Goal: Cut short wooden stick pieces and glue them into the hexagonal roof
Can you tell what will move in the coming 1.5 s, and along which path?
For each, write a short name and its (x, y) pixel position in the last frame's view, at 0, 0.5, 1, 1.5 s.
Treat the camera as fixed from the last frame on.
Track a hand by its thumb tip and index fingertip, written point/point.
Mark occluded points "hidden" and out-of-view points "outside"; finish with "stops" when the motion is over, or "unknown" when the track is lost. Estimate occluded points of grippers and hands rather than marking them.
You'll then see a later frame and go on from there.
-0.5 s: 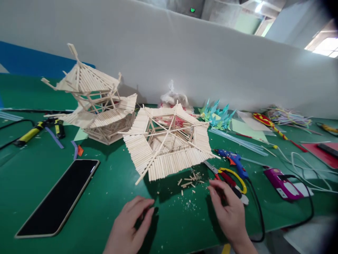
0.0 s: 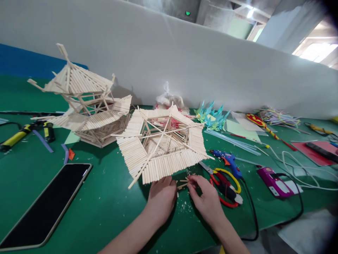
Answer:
short wooden stick piece: hidden hidden (160, 210) (135, 203)
left hand: (175, 188)/(175, 189) (178, 187)/(178, 188) (162, 205)/(161, 216) (137, 197)/(136, 204)
right hand: (191, 185)/(187, 180) (189, 186)/(185, 181) (160, 222)/(154, 200) (145, 212)/(142, 187)

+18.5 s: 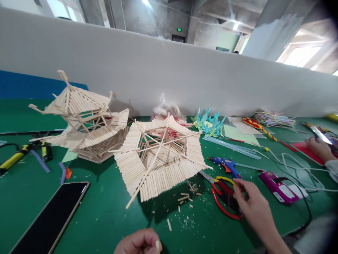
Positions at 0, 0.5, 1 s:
right hand: (235, 186)/(233, 182) (236, 172)/(237, 177) (220, 185)/(216, 191)

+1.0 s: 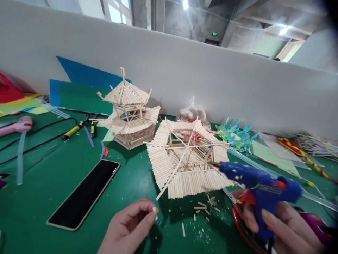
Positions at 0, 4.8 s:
short wooden stick piece: (155, 212) (166, 215)
left hand: (159, 209)/(157, 217) (167, 209)/(166, 216)
right hand: (260, 209)/(250, 213) (256, 195)/(260, 195)

